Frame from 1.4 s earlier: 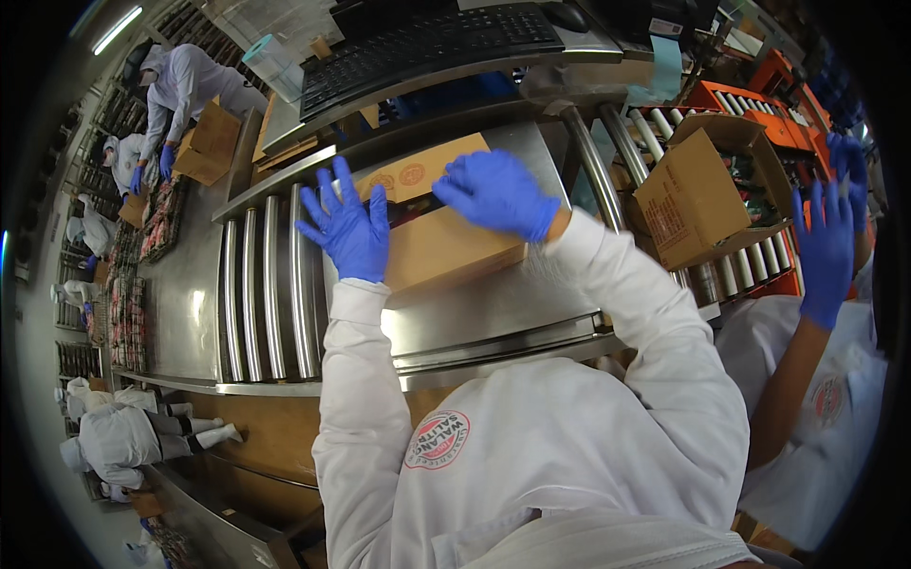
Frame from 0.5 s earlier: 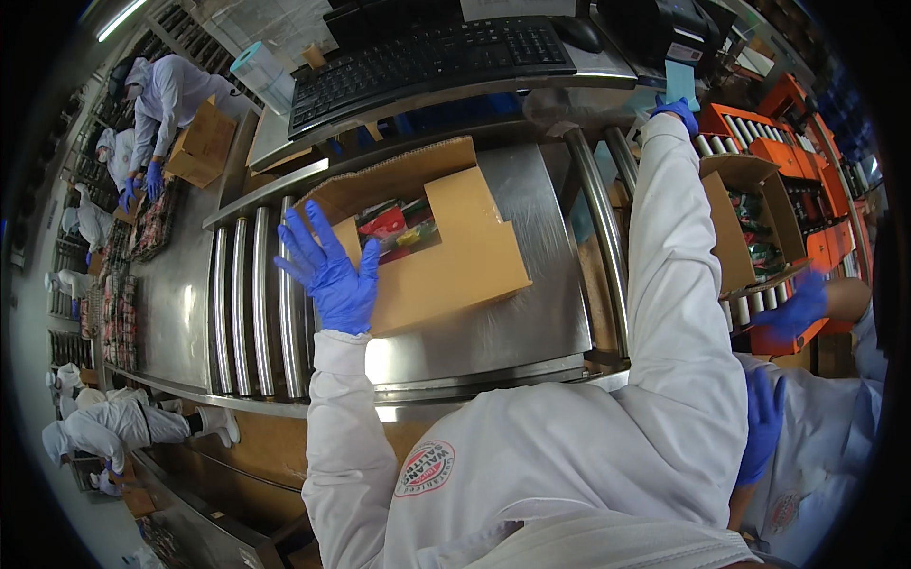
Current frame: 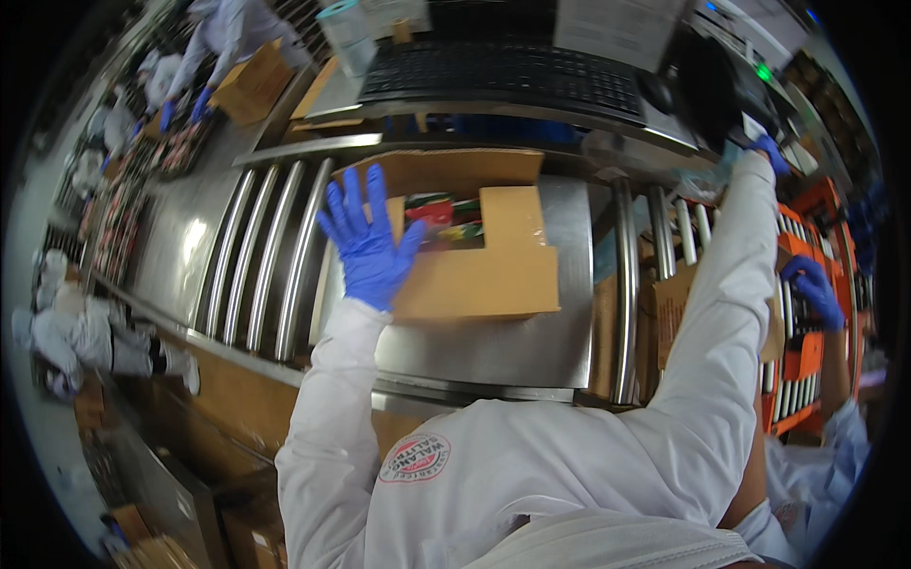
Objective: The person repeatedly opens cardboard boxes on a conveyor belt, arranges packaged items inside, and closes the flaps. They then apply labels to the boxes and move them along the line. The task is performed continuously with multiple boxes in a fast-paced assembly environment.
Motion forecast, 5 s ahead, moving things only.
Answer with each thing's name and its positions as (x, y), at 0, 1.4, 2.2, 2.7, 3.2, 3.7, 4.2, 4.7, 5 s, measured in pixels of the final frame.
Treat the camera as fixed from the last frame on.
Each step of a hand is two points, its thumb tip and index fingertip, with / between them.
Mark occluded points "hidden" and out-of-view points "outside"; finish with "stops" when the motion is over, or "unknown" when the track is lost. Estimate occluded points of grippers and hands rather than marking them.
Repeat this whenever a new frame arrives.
cardboard box of packets: (458, 242) (441, 243) (457, 240) (641, 278) (741, 354) stops
cardboard box of packets: hidden (117, 480) (117, 480) (117, 480) (117, 480) (117, 480) (252, 269) (384, 245) (384, 245)
small white printed label: (753, 128) (457, 307) (567, 336) (635, 352) hidden hidden hidden hidden hidden
left hand: (427, 221)/(376, 168) (455, 307)/(455, 308) (505, 321)/(498, 292) (579, 387)/(605, 350) (555, 364)/(563, 353) (345, 289)/(324, 251) (335, 206)/(327, 219) (525, 335)/(561, 309) (361, 350)/(369, 335)
right hand: (765, 143)/(786, 144) (479, 304)/(479, 268) (515, 335)/(529, 322) (717, 331)/(730, 328) (673, 317)/(663, 305) (516, 286)/(517, 227) (633, 332)/(622, 315) (626, 180)/(633, 151) (615, 123)/(627, 85)

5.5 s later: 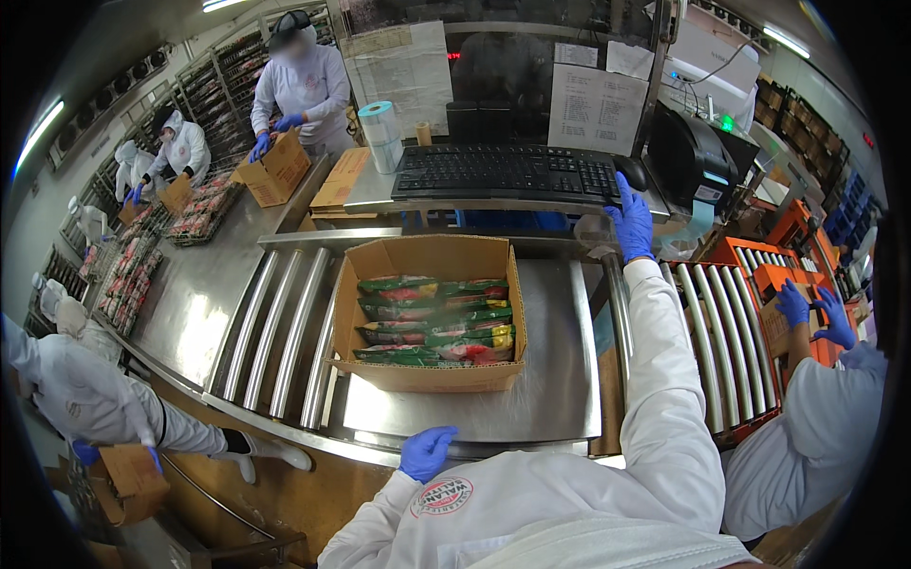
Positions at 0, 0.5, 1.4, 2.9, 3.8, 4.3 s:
cardboard box of packets: (431, 313) (431, 313) (444, 332) (730, 346) stops
left hand: (447, 437)/(452, 431) (385, 384)/(310, 355) (368, 294)/(352, 270) (591, 441)/(606, 420) (460, 439)/(461, 428) (450, 435)/(416, 406)
right hand: (607, 207)/(621, 171) (595, 213)/(610, 193) (484, 298)/(476, 278) (675, 228)/(678, 223) (616, 206)/(615, 174) (611, 209)/(613, 178)

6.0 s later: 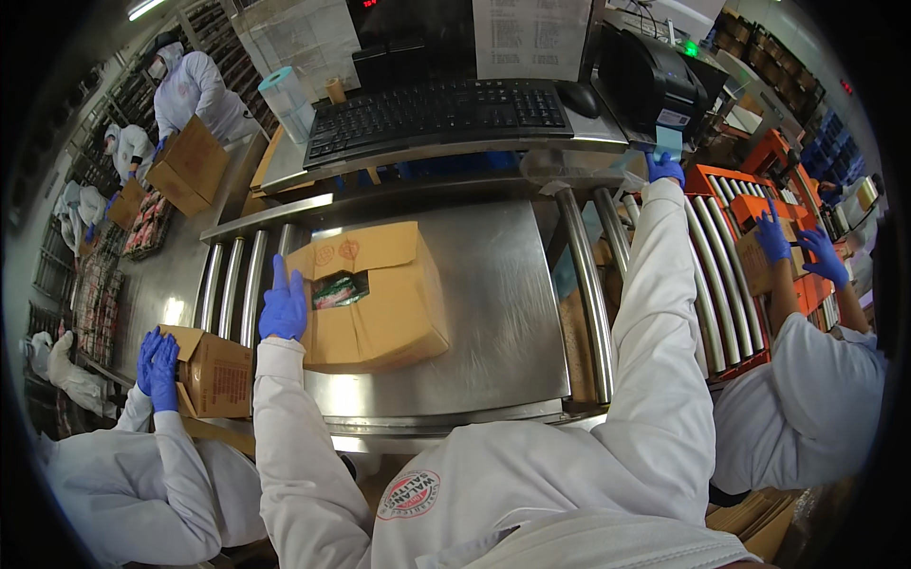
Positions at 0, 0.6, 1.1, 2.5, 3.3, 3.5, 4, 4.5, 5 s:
cardboard box of packets: (367, 296) (442, 303) (650, 317) (731, 331) stops
cardboard box of packets: (206, 373) (206, 373) (206, 373) (206, 373) (206, 373) (206, 373) (206, 373) (206, 373) (410, 280)
left hand: (297, 276)/(276, 256) (372, 298)/(355, 268) (532, 385)/(550, 372) (424, 403)/(426, 384) (427, 404)/(429, 388) (428, 402)/(432, 388) (429, 400)/(432, 388) (418, 398)/(364, 374) (406, 276)/(360, 223)
right hand: (646, 153)/(662, 155) (659, 181)/(671, 172) (622, 250)/(618, 221) (448, 120)/(452, 85) (444, 108)/(455, 77) (447, 106)/(457, 77) (448, 114)/(457, 83) (451, 106)/(457, 76) (404, 194)/(386, 159)

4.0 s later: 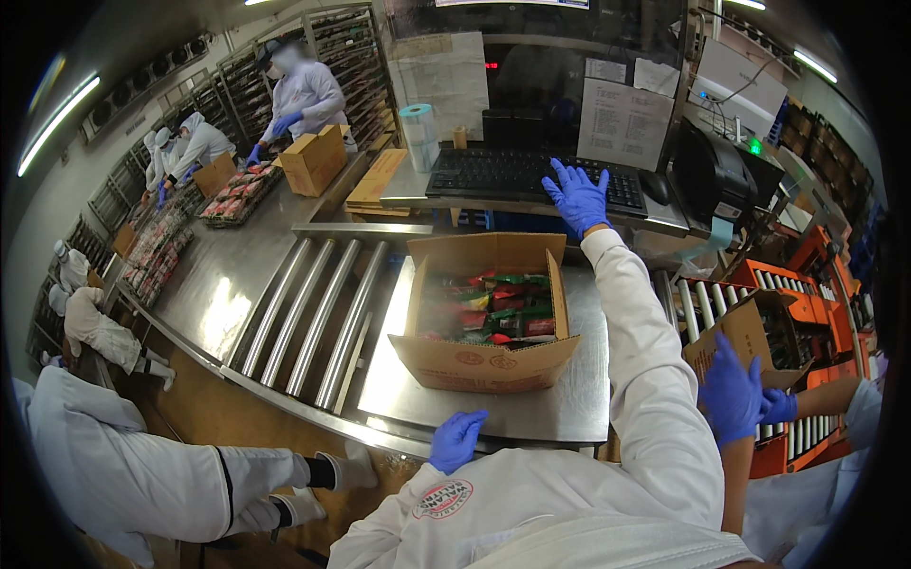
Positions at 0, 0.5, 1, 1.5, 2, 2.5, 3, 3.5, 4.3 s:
cardboard box of packets: (484, 316) (484, 316) (490, 314) (484, 330) (483, 328) (483, 331) (666, 354) (726, 359) (736, 345)
left hand: (479, 425)/(484, 414) (471, 419)/(429, 385) (495, 306)/(466, 252) (413, 287)/(413, 264) (423, 290)/(411, 267) (419, 289)/(410, 266) (625, 370)/(606, 316) (648, 432)/(663, 413) (496, 423)/(502, 414)
right hand: (546, 182)/(556, 158) (554, 176)/(562, 153) (509, 237)/(502, 205) (526, 258)/(521, 256) (735, 234)/(725, 224) (714, 248)/(723, 256) (669, 269)/(688, 221) (732, 313)/(731, 299) (634, 218)/(644, 189)

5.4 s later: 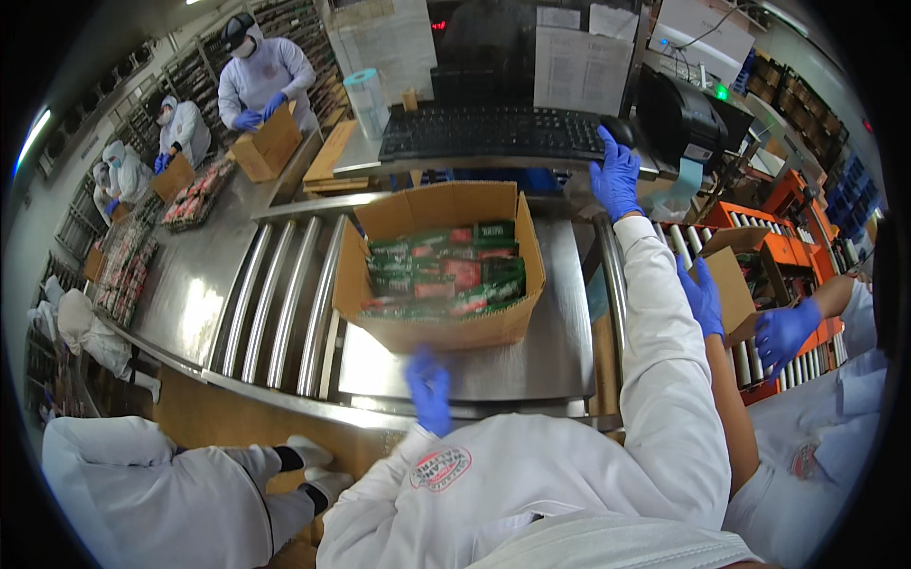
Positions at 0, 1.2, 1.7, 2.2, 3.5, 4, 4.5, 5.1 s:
cardboard box of packets: (441, 270) (455, 283) (463, 281) (466, 283) (608, 333) (671, 327) (682, 359) (682, 359)
left hand: (440, 375)/(421, 353) (411, 241)/(405, 240) (410, 244)/(401, 244) (416, 243)/(406, 222) (544, 350)/(534, 312) (528, 354)/(538, 314) (551, 371)/(551, 370) (531, 409)/(529, 405)
right hand: (599, 163)/(604, 128) (487, 222)/(480, 215) (700, 176)/(695, 174) (661, 178)/(683, 182) (598, 330)/(602, 267) (689, 270)/(692, 249) (573, 285)/(558, 265) (502, 311)/(488, 290)

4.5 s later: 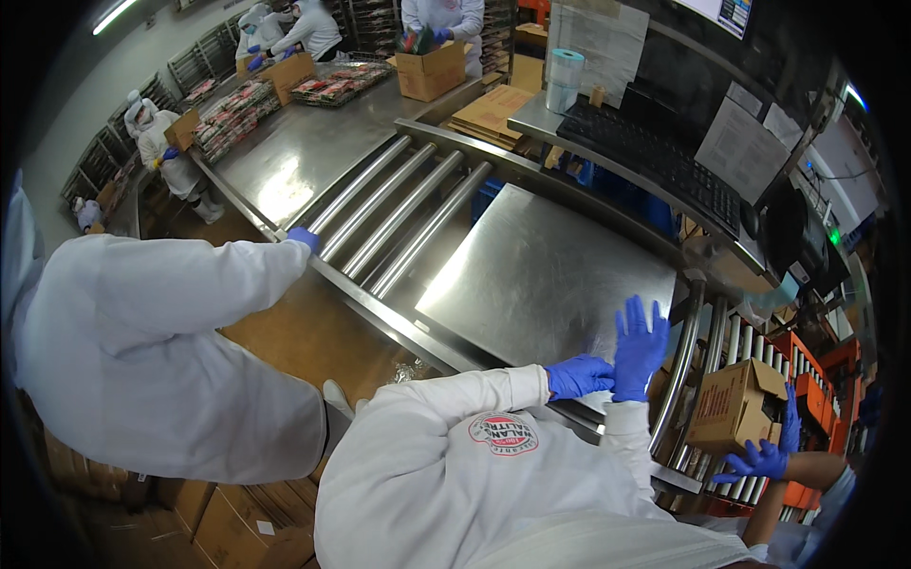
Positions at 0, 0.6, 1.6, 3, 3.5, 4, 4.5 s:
left hand: (613, 386)/(610, 387) (579, 411)/(578, 407) (613, 380)/(619, 368) (558, 277)/(556, 234) (509, 202)/(532, 191) (517, 207)/(526, 194) (557, 290)/(562, 252)
right hand: (668, 322)/(660, 301) (604, 312)/(599, 289) (548, 345)/(546, 323) (512, 304)/(511, 283) (506, 300)/(515, 293) (516, 310)/(521, 307) (508, 309)/(514, 298)

